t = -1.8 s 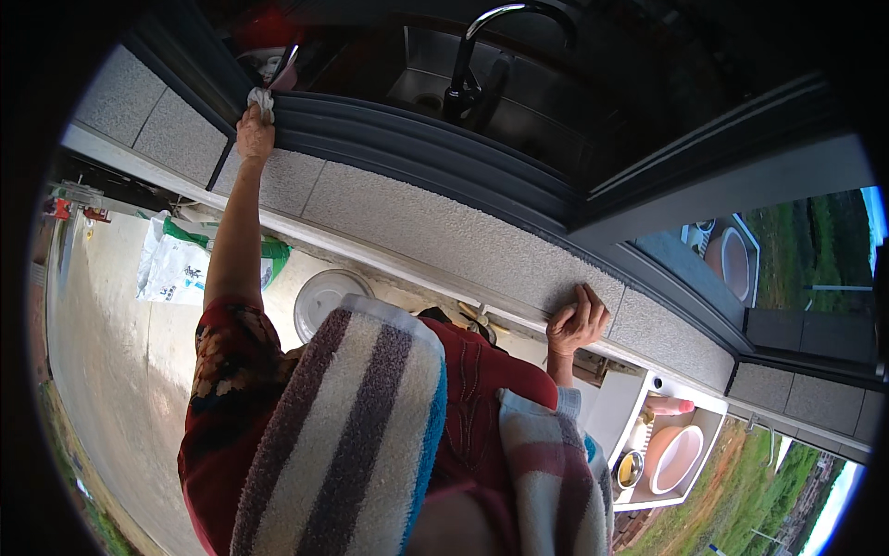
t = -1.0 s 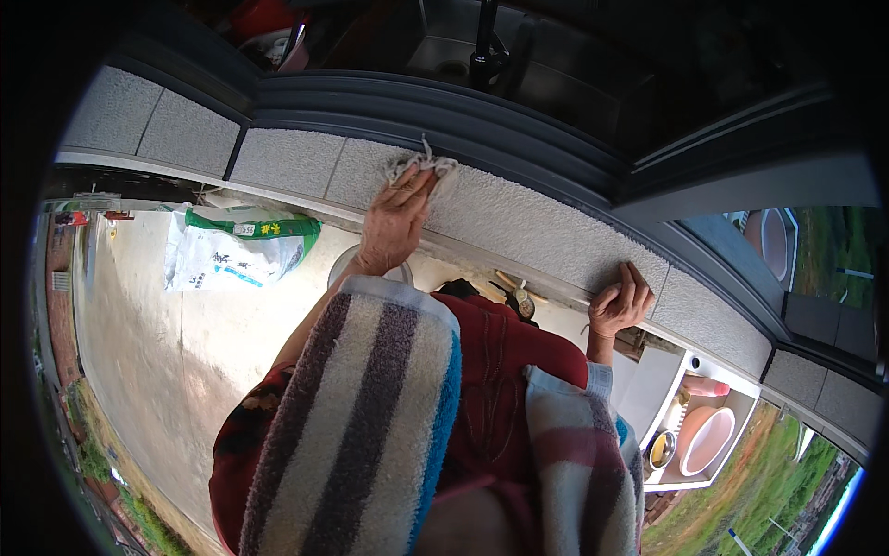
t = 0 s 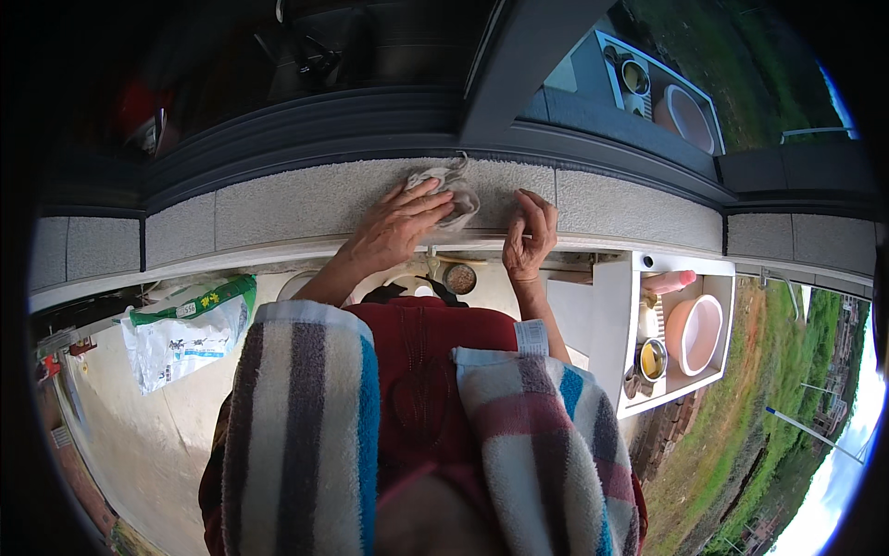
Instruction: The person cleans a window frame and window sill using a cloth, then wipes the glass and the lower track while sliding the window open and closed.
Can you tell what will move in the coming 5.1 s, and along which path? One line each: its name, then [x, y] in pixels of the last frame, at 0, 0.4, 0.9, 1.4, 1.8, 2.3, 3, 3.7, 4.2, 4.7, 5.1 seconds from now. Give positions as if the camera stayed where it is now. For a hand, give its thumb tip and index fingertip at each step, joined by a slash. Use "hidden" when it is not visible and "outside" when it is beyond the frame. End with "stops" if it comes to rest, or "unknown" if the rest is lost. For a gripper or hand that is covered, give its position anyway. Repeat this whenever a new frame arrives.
grey-white cleaning cloth: [447, 192] [324, 169] [487, 195] [528, 212] [634, 233] [728, 200] [707, 206] [680, 199] [574, 164] [526, 157] [529, 141]
left hand: [421, 221]/[437, 200] [328, 200]/[329, 174] [467, 205]/[479, 190] [511, 228]/[521, 200] [432, 184]/[443, 168] [425, 187]/[433, 176] [457, 103]/[445, 103] [462, 105]/[453, 105] [471, 106]/[449, 115] stops
right hand: [526, 217]/[521, 198] [597, 296]/[599, 282] [572, 269]/[571, 253] [541, 233]/[533, 211] [640, 234]/[651, 232] [724, 199]/[731, 196] [719, 198]/[721, 194] [668, 176]/[670, 169] [540, 152]/[544, 138] [495, 146]/[496, 121] [514, 146]/[510, 127]

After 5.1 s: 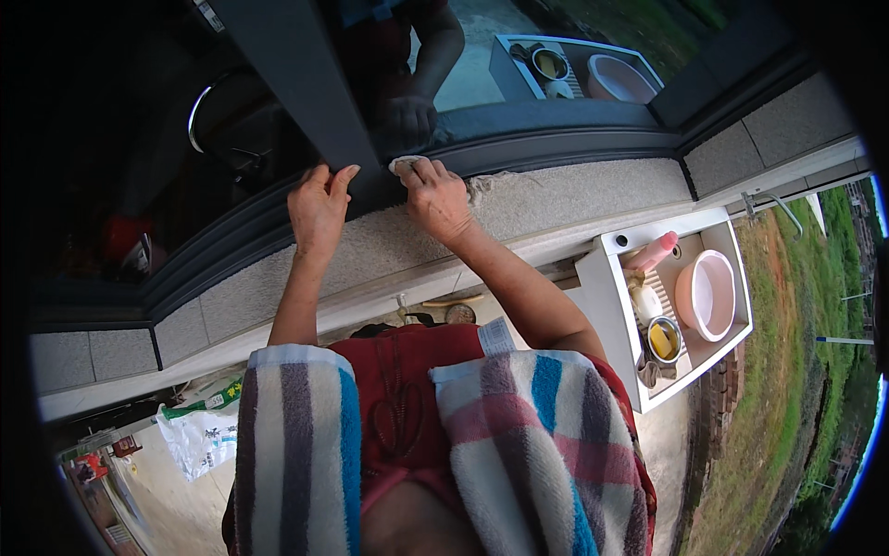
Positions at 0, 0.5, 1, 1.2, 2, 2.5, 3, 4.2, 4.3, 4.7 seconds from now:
grey-white cleaning cloth: [424, 172] [362, 128] [393, 181] [407, 207] [323, 63] [278, 13] [300, 26] [278, 4] [320, 78] [387, 180]
left hand: [354, 167]/[341, 182] [342, 170]/[334, 180] [350, 171]/[337, 175] [388, 224]/[374, 195] [332, 89]/[343, 66] [279, 49]/[291, 21] [296, 61]/[318, 31] [277, 54]/[287, 17] [315, 110]/[331, 79] [384, 202]/[391, 187]
right hand: [413, 182]/[400, 167] [366, 140]/[362, 115] [396, 198]/[394, 177] [406, 202]/[406, 189] [430, 169]/[434, 183] [430, 153]/[432, 181] [429, 155]/[431, 184] [436, 152]/[434, 179] stops

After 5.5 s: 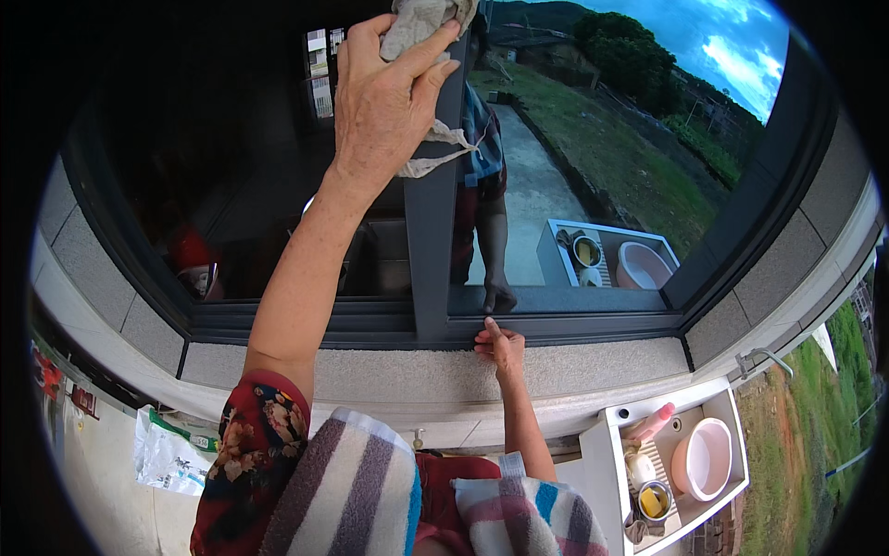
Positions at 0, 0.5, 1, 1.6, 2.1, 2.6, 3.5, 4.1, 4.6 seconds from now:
grey-white cleaning cloth: [424, 31] [440, 318] [442, 341] [416, 346] [367, 350] [328, 386] [265, 324] [292, 322] [380, 328]
dark-framed sliding glass window pane: [604, 153] [604, 153] [573, 250] [571, 246] [521, 247] [454, 234] [396, 245] [396, 257] [381, 257]
left hand: [453, 76]/[461, 41] [432, 338]/[447, 328] [432, 334]/[445, 311] [408, 331]/[431, 309] [355, 328]/[374, 304] [314, 380]/[315, 367] [267, 325]/[264, 316] [291, 324]/[291, 315] [387, 327]/[386, 316]
right hand: [490, 318]/[484, 334] [487, 315]/[482, 333] [464, 342]/[460, 358] [539, 368]/[526, 380] [614, 385]/[610, 385] [607, 327]/[630, 318] [575, 325]/[590, 323] [543, 322]/[558, 319] [510, 328]/[523, 317]

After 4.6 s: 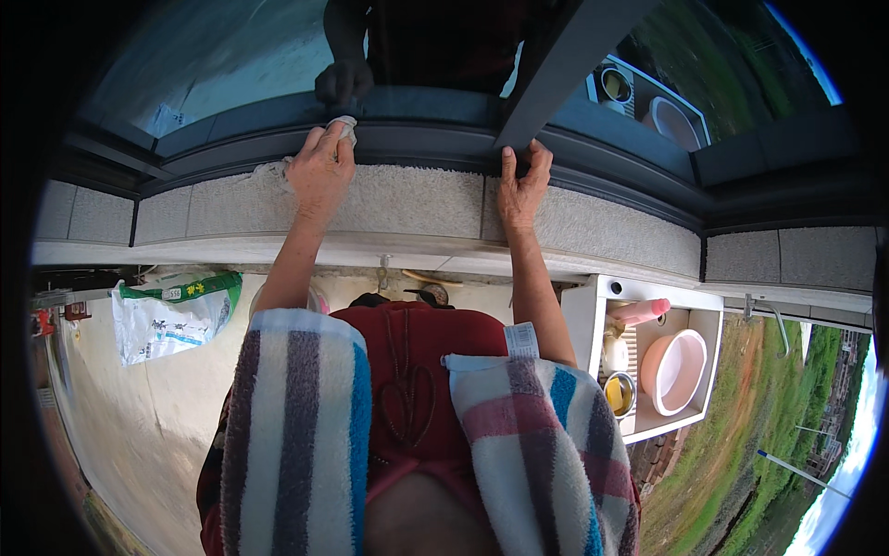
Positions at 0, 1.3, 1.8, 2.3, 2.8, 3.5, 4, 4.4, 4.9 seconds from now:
grey-white cleaning cloth: [333, 138] [470, 199] [489, 168] [488, 176] [489, 169] [343, 157] [225, 168] [509, 157] outside
left hand: [343, 136]/[341, 122] [488, 194]/[486, 176] [506, 156]/[499, 133] [500, 165]/[494, 150] [497, 158]/[493, 140] [330, 151]/[331, 149] [224, 165]/[216, 170] [479, 157]/[508, 149] outside
right hand: [505, 149]/[526, 139] [493, 154]/[529, 139] [501, 160]/[529, 140] [496, 159]/[528, 140] [499, 158]/[527, 139] [501, 153]/[535, 144] [499, 158]/[534, 146] [490, 155]/[525, 137] [515, 171]/[526, 147]

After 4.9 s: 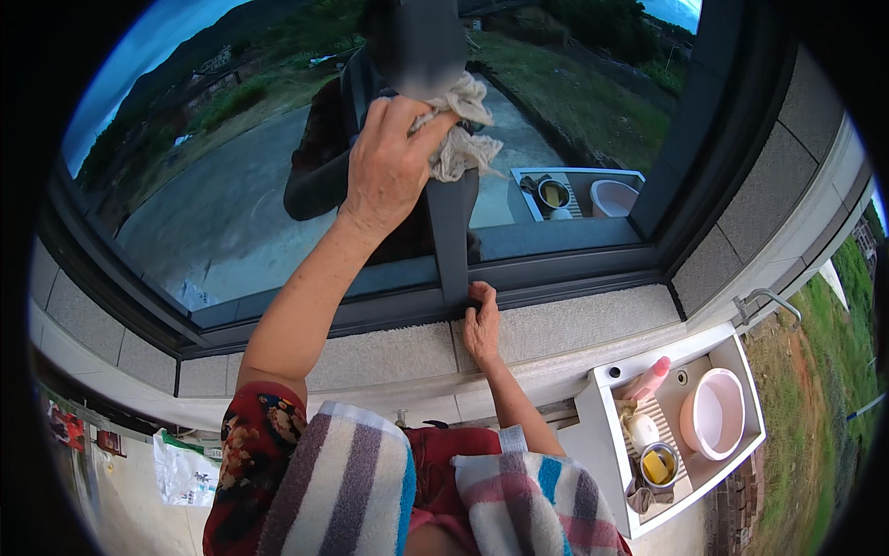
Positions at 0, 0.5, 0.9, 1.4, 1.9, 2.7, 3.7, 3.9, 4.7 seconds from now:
grey-white cleaning cloth: [456, 128] [446, 331] [425, 362] [411, 378] [404, 378] [403, 371] [402, 363] [401, 355] [413, 317]
dark-framed sliding glass window pane: [264, 153] [264, 153] [264, 210] [266, 196] [247, 222] [255, 240] stops
left hand: [432, 141]/[458, 117] [430, 351]/[446, 345] [403, 381]/[418, 368] [395, 395]/[403, 382] [393, 392]/[400, 380] [380, 377]/[385, 362] [393, 366]/[389, 352] [392, 363]/[390, 349] [447, 300]/[433, 305]
right hand: [478, 310]/[478, 286] [488, 310]/[484, 277] [482, 314]/[472, 283] [436, 317]/[428, 287] [413, 327]/[402, 298] [465, 347]/[464, 332] [653, 247]/[669, 250] [654, 245]/[669, 248] [646, 252]/[662, 253]

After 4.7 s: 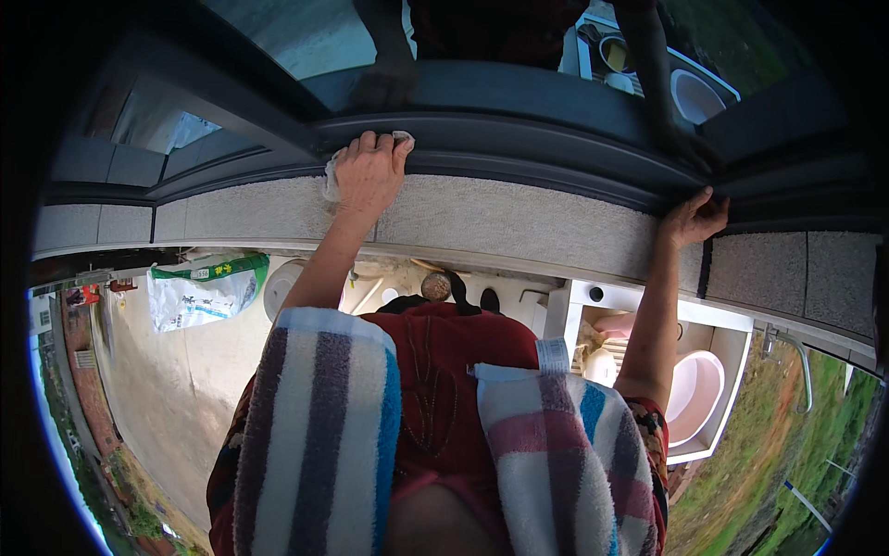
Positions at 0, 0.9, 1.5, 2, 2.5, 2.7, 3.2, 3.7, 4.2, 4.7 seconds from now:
grey-white cleaning cloth: [358, 161] [435, 201] [498, 157] [623, 188] [360, 141] [324, 148] [335, 146] [346, 144] [329, 141] [333, 142]
left hand: [405, 145]/[387, 148] [406, 199]/[404, 181] [496, 166]/[500, 151] [636, 201]/[641, 188] [340, 167]/[345, 135] [309, 172]/[311, 141] [307, 170]/[316, 133] [321, 168]/[333, 137] [308, 155]/[311, 126] [318, 154]/[312, 133]

